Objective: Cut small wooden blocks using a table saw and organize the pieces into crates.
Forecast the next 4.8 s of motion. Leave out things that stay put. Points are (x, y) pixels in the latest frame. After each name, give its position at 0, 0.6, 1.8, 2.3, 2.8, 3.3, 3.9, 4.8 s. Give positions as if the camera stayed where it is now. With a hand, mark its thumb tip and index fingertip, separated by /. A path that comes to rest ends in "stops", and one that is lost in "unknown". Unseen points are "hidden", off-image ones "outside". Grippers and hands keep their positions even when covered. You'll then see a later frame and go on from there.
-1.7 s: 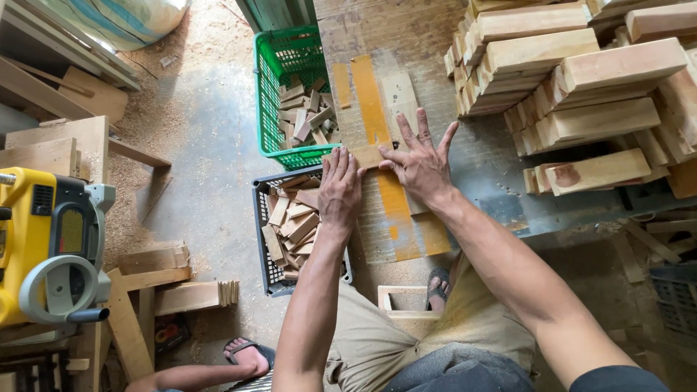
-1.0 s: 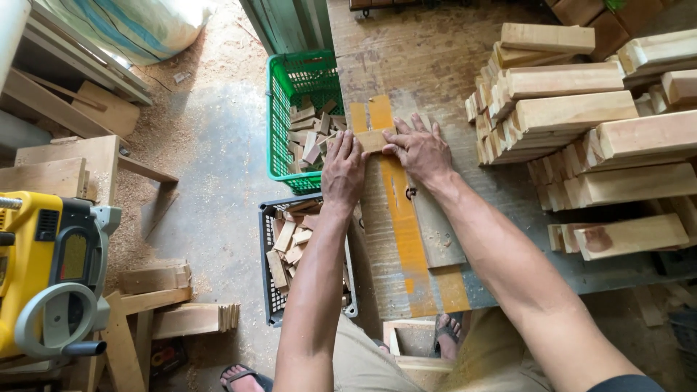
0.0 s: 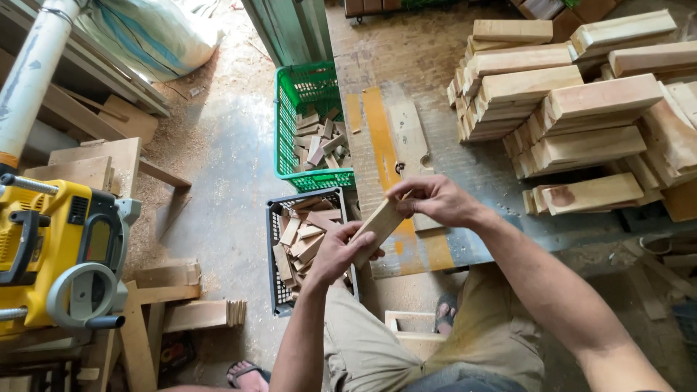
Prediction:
pale wooden block: (377, 228) (300, 134) (332, 153) stops
pale wooden block with a dark knot: (594, 193) (594, 193) (575, 240) (409, 225) (401, 211) (416, 206) (405, 152) (402, 117)
left hand: (375, 235)/(377, 229) (290, 148)/(296, 161) (498, 242)/(479, 207) (375, 214)/(361, 206) (378, 218)/(360, 209) (402, 228)/(399, 214) (394, 179)/(390, 168) (387, 138)/(384, 132)
right hand: (397, 206)/(386, 192) (438, 229)/(432, 213) (550, 236)/(563, 219) (421, 217)/(422, 207) (414, 225)/(413, 202) (420, 221)/(421, 204) (409, 175)/(410, 160) (407, 134)/(402, 121)

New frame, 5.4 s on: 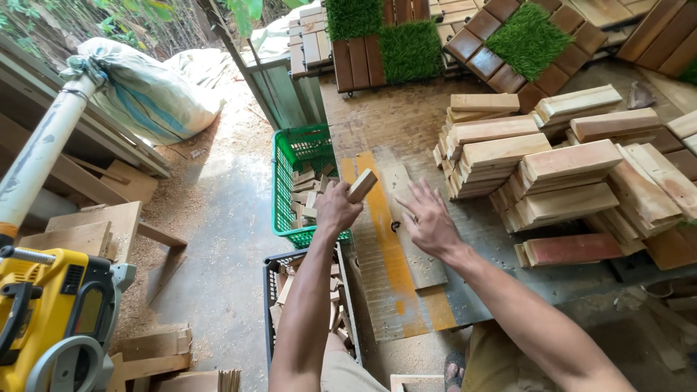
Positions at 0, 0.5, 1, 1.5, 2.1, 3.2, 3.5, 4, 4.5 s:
pale wooden block with a dark knot: (360, 187) (364, 253) (369, 248) (361, 213) (355, 172) (381, 230) (387, 219) (313, 174) hidden
left hand: (362, 203)/(352, 193) (366, 251)/(334, 244) (372, 258)/(364, 244) (363, 222)/(355, 210) (357, 179)/(348, 169) (379, 219)/(381, 237) (379, 220)/(378, 215) (299, 181)/(303, 186) (408, 217)/(404, 209)
right hand: (402, 215)/(392, 199) (385, 265)/(381, 243) (379, 255)/(380, 243) (368, 219)/(369, 210) (363, 179)/(359, 170) (393, 210)/(389, 205) (396, 188)/(402, 185) (426, 204)/(423, 192) (538, 248)/(539, 237)

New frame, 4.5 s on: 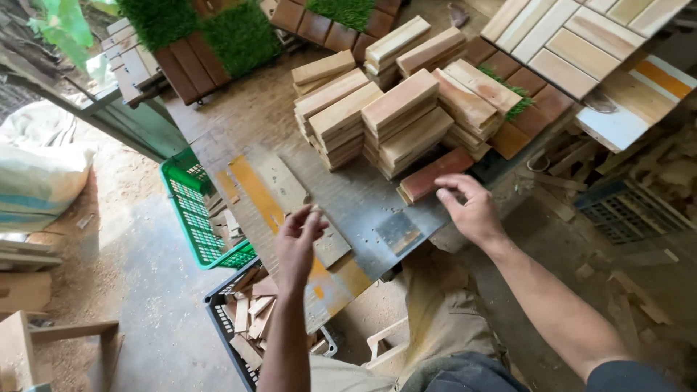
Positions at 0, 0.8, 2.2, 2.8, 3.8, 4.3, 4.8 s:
pinkish-red wooden block: (437, 174) (431, 176) (296, 242) (277, 208) (266, 185) (286, 238) (301, 259)
left hand: (317, 214)/(312, 206) (421, 205)/(394, 175) (305, 256)/(293, 245) (282, 221)/(271, 212) (281, 195)/(258, 189) (296, 225)/(288, 229) (299, 268)/(281, 263)
right hand: (440, 191)/(436, 180) (451, 185)/(459, 163) (311, 246)/(312, 229) (292, 210)/(292, 200) (281, 186)/(275, 171) (311, 257)/(294, 222) (320, 261)/(313, 243)

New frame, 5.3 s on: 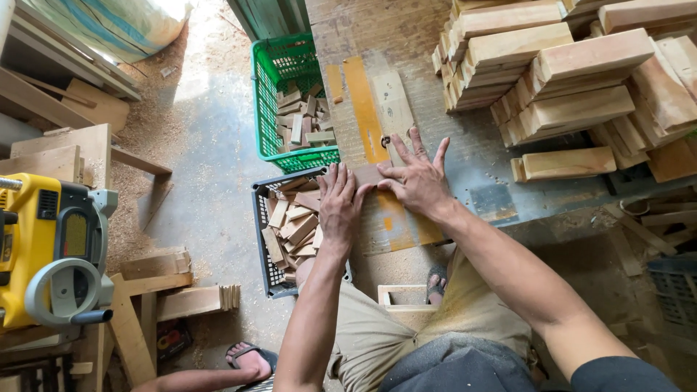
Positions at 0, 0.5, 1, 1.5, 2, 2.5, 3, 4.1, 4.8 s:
pinkish-red wooden block: (366, 175) (363, 140) (359, 122) (370, 129) (388, 164) (285, 101) hidden (313, 128) (313, 128)
tan wooden block: (568, 163) (568, 163) (568, 163) (568, 163) (568, 163) (568, 163) (568, 163) (390, 183) (372, 191)
left hand: (372, 186)/(353, 171) (364, 143)/(346, 129) (363, 124)/(344, 110) (357, 121)/(362, 123) (360, 171)/(366, 163) (294, 118)/(297, 127) (498, 217)/(483, 189) (361, 175)/(340, 164) (366, 193)/(330, 173)
right hand: (375, 184)/(379, 169) (373, 141)/(373, 129) (370, 120)/(367, 110) (391, 119)/(384, 97) (426, 148)/(420, 136) (468, 180)/(463, 159) (580, 210)/(602, 191) (415, 167)/(415, 152) (389, 197)/(395, 185)

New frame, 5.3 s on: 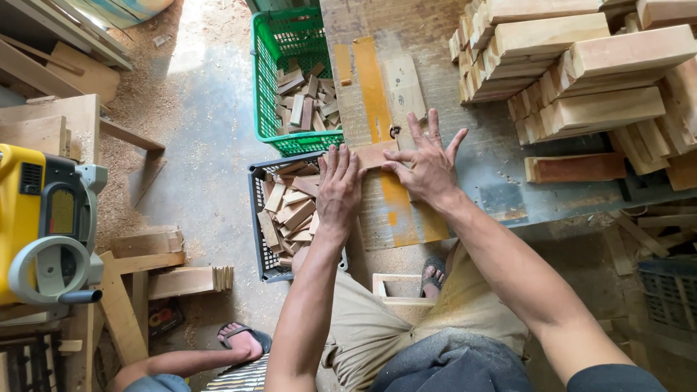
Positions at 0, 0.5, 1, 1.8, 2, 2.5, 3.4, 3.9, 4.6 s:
tan wooden block: (369, 157) (368, 123) (371, 107) (372, 178) (376, 193) (373, 204) (359, 112) (356, 88) (372, 135)
left hand: (366, 169)/(355, 153) (366, 142)/(355, 126) (366, 121)/(355, 105) (383, 164)/(358, 158) (359, 186)/(309, 172) (370, 210)/(351, 190) (357, 135)/(339, 116) (355, 104)/(338, 86) (335, 128)/(341, 141)
right hand: (384, 162)/(387, 157) (385, 136)/(385, 129) (385, 116)/(383, 108) (382, 197)/(385, 155) (386, 205)/(384, 173) (387, 204)/(390, 189) (377, 127)/(376, 114) (376, 97)/(371, 85) (403, 120)/(394, 93)

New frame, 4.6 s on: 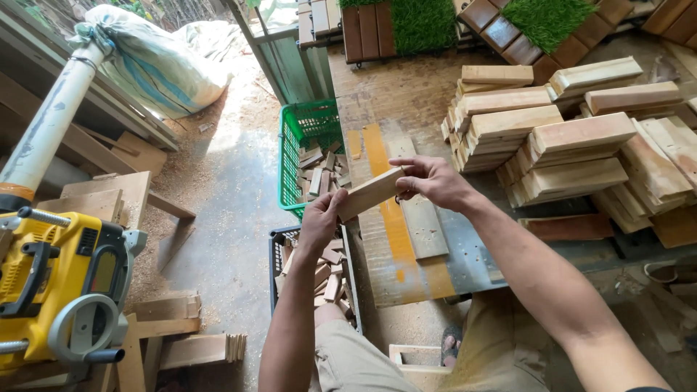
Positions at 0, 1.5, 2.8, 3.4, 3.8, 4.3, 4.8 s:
dark reddish-brown wooden block: (566, 228) (551, 244) (372, 238) (367, 184) (365, 161) (371, 162) (369, 199)
left hand: (343, 191)/(348, 202) (515, 264)/(507, 232) (375, 251)/(357, 236) (367, 204)/(354, 192) (363, 180)/(351, 169) (364, 175)/(357, 160) (392, 201)/(375, 206)
right hand: (399, 183)/(391, 161) (552, 256)/(571, 236) (389, 244)/(392, 233) (383, 198)/(384, 191) (382, 173)/(379, 167) (383, 172)/(381, 164) (380, 239)/(381, 197)

